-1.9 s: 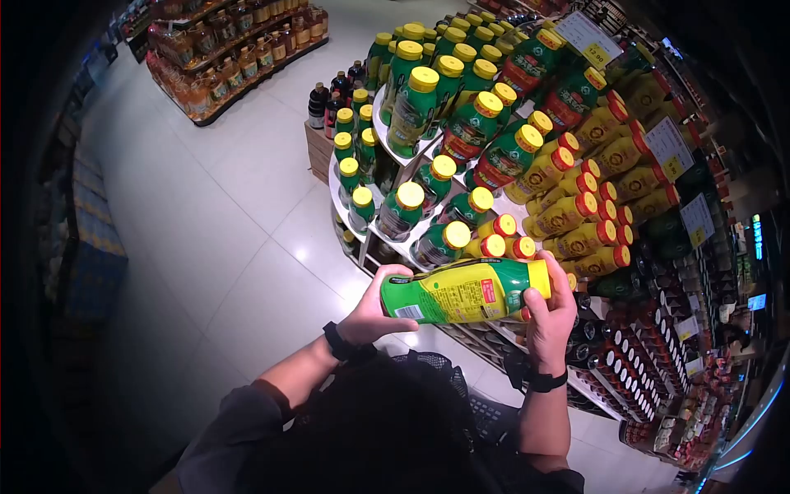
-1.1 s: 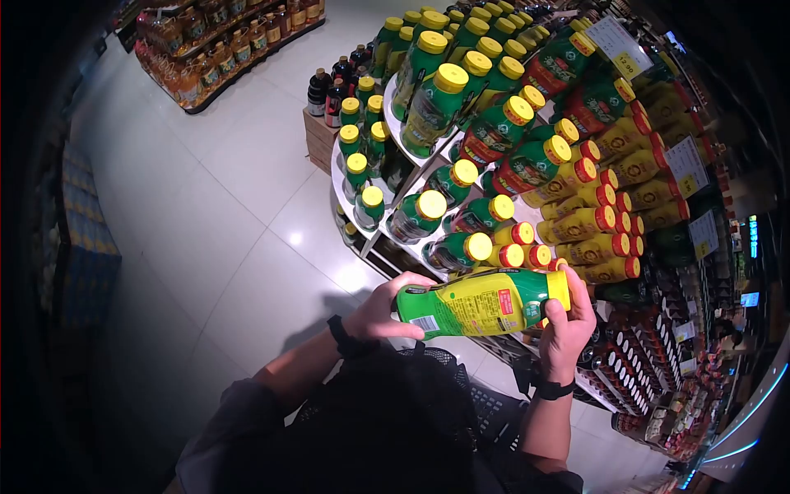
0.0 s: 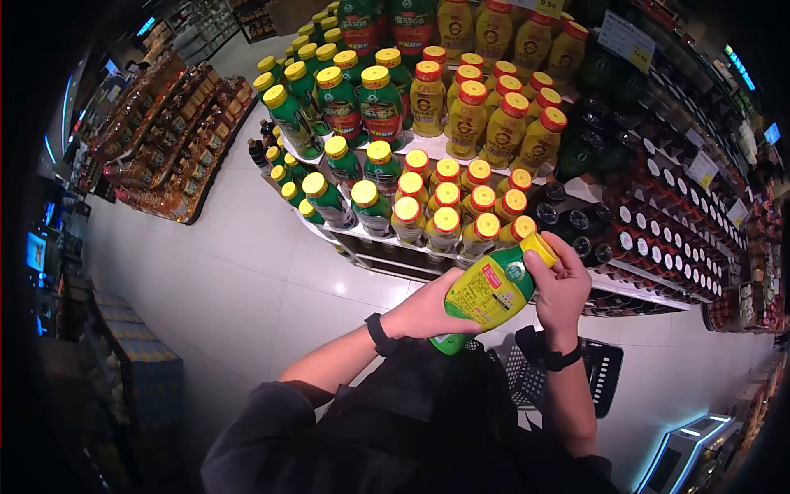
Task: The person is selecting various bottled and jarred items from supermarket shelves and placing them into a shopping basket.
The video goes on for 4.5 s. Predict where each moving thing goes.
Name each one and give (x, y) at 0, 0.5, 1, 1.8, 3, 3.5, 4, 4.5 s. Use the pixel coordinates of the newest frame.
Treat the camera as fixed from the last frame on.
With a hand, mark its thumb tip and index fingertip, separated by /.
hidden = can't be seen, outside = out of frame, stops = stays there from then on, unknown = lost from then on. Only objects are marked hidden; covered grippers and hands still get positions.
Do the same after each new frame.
green sauce bottle with yellow cap and label: (491, 290) (566, 344) (570, 373) (623, 390) (557, 373) (550, 380) (550, 380) hidden
yellow sauce bottle with red-rimmed cap: hidden hidden hidden hidden (571, 361) (577, 367) (623, 368) (649, 346)
left hand: (477, 330)/(476, 282) (561, 384)/(570, 313) (564, 408)/(588, 353) (605, 389)/(617, 375) (598, 386)/(602, 377) (602, 384)/(608, 372) (614, 389)/(625, 369) (655, 361)/(653, 334)
right hand: (528, 255)/(543, 233) (609, 333)/(619, 308) (623, 381)/(627, 359) (633, 398)/(637, 396) (564, 370)/(573, 375) (574, 366)/(576, 369) (628, 382)/(626, 379) (671, 360)/(654, 351)

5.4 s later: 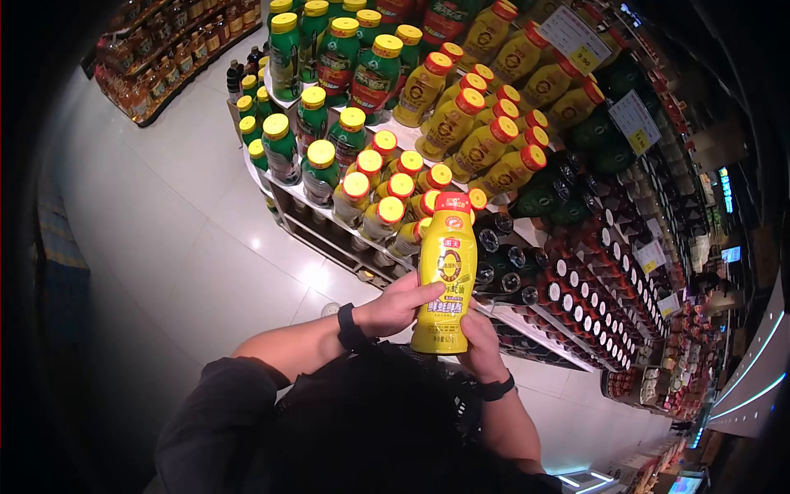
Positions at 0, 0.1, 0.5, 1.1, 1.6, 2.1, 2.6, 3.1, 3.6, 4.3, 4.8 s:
yellow sauce bottle with red-rimmed cap: (444, 274) (431, 261) (419, 255) (430, 142) (414, 99) (410, 109) stops
left hand: (442, 285)/(463, 272) (426, 275)/(445, 256) (413, 269)/(435, 235) (340, 237)/(351, 198) (286, 327)/(290, 329) (286, 319)/(289, 318) (285, 321)/(289, 320) (291, 319)/(294, 318) (327, 328)/(327, 328) (320, 386)/(311, 385) (407, 379)/(392, 374)
right hand: (462, 316)/(438, 306) (454, 305)/(440, 307) (458, 188)/(458, 184) (457, 81)/(471, 85) (408, 61)/(443, 55) (404, 80)/(438, 77) (405, 81)/(441, 76) (513, 153)/(526, 147) (504, 408)/(502, 413) (451, 399)/(451, 401) (441, 383)/(446, 386)

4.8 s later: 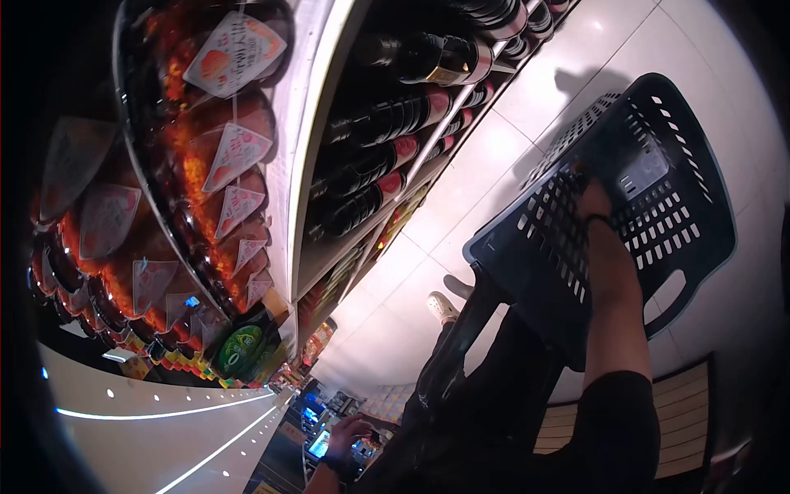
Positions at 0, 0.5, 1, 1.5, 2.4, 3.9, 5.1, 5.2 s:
dark squeeze bottle with green label and orange cap: (585, 183) (613, 227) (351, 486) (270, 445) (225, 426) (148, 330) stops
left hand: (357, 423)/(361, 416) (369, 406)/(371, 390) (297, 463)/(278, 453) (269, 476)/(268, 466) (242, 465)/(229, 449) (395, 391)/(399, 385) (378, 382)/(384, 376) (379, 382)/(386, 375)
right hand: (574, 193)/(590, 178) (619, 279)/(637, 254) outside (229, 462)/(226, 449) (195, 455)/(185, 435) (144, 365)/(130, 356) (172, 429)/(162, 419) (245, 446)/(245, 435)

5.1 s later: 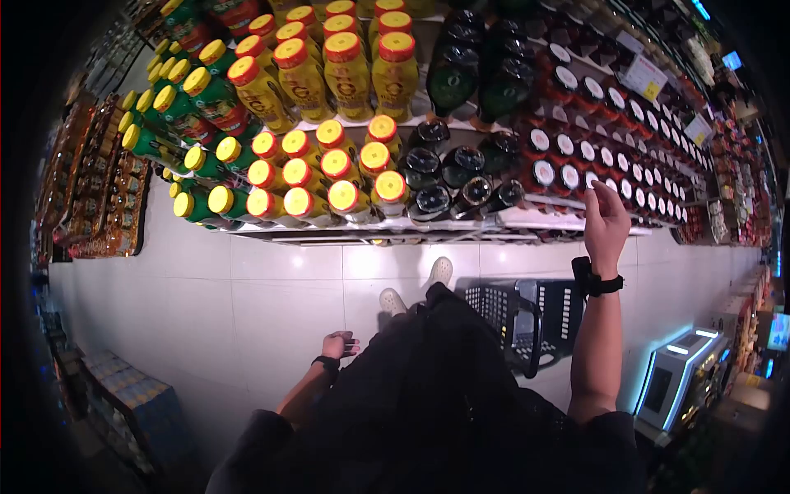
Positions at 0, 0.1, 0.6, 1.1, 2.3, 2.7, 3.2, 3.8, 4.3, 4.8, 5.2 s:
dark plastic wheeled shopping basket: (543, 324) (543, 324) (560, 335) (556, 354) (380, 400) (317, 385) (263, 357) (200, 339) (172, 311) (155, 276) (137, 246)
left hand: (347, 335)/(352, 333) (345, 336)/(349, 335) (357, 349)/(360, 347) (360, 432)/(361, 429) (264, 439)/(268, 437) (229, 420)/(233, 417) (181, 386)/(187, 386) (136, 337)/(140, 338) (122, 301)/(125, 301) (106, 249)/(110, 251) (107, 214)/(110, 216)
right hand: (588, 195)/(591, 186) (579, 261)/(579, 257) (527, 357)/(527, 357) (518, 359)/(520, 369) (385, 395)/(387, 398) (335, 394)/(338, 400) (271, 378)/(273, 380) (211, 353)/(211, 356) (171, 328)/(173, 327) (147, 291)/(146, 293) (123, 264)/(123, 263)

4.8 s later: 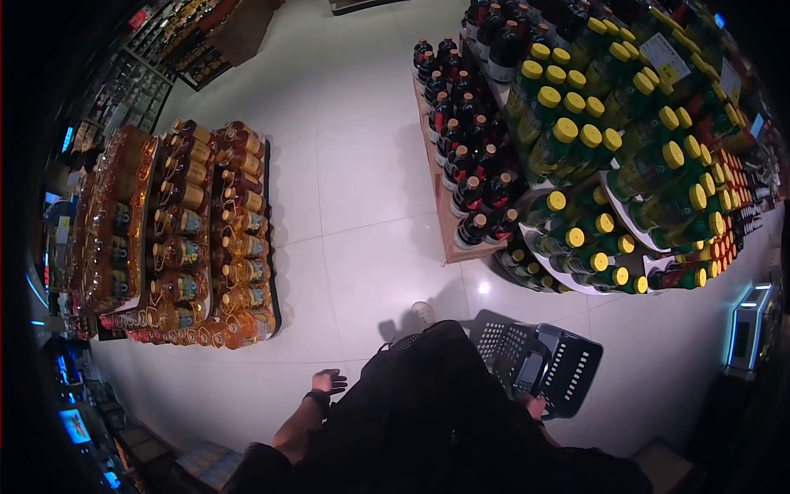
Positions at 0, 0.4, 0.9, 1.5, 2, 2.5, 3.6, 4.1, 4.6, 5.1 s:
green sauce bottle with yellow cap and label: hidden hidden hidden (383, 241) (383, 241) hidden (395, 245) (387, 246) (396, 205) (391, 44)
dark plastic wheeled shopping basket: (560, 369) (521, 348) (456, 323) (409, 255) (400, 210) (393, 182) (400, 244) stops
left hand: (337, 370)/(340, 370) (310, 310)/(314, 312) (276, 214)/(280, 217) (291, 145)/(293, 149) (335, 95)/(337, 101) (367, 73)/(366, 79) (370, 80)/(367, 80) (383, 94)/(382, 97) (395, 88)/(405, 95) (384, 36)/(410, 21)
right hand: (524, 396)/(525, 399) (477, 384)/(479, 384) (409, 343)/(411, 345) (352, 261)/(352, 263) (339, 204)/(340, 203) (356, 164)/(355, 167) (389, 235)/(380, 250) (380, 244)/(371, 242) (359, 195)/(365, 203) (377, 37)/(372, 45)

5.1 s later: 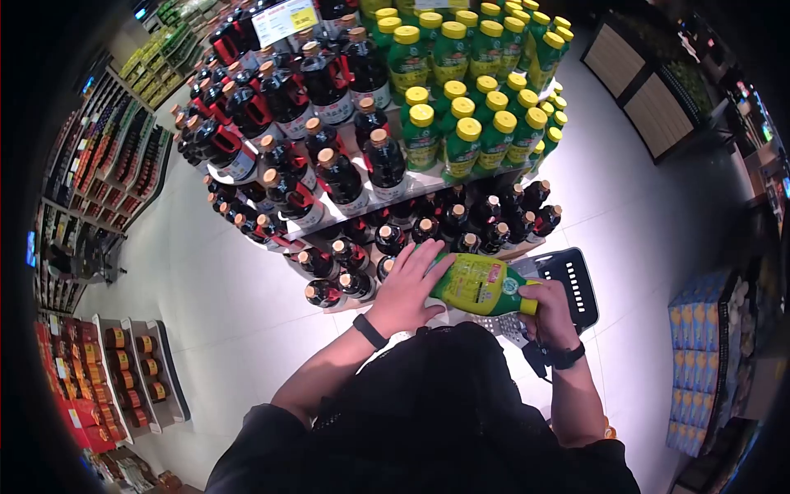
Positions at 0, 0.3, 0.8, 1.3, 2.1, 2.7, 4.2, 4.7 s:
green sauce bottle with yellow cap and label: (481, 285) (445, 285) (435, 255) (455, 230) (447, 169) (429, 148) (426, 161) (426, 161)
left hand: (441, 307)/(454, 256) (409, 310)/(413, 264) (430, 304)/(447, 268) (463, 260)/(464, 237) (416, 243)/(403, 214) (385, 387)/(386, 382) (378, 391)/(378, 385) (369, 378)/(374, 377)
right hand: (526, 289)/(519, 300) (479, 255)/(475, 281) (456, 187)/(453, 195) (468, 162)/(477, 177) (456, 112)/(469, 113) (422, 124)/(441, 110) (444, 137)/(462, 122) (531, 335)/(539, 328)

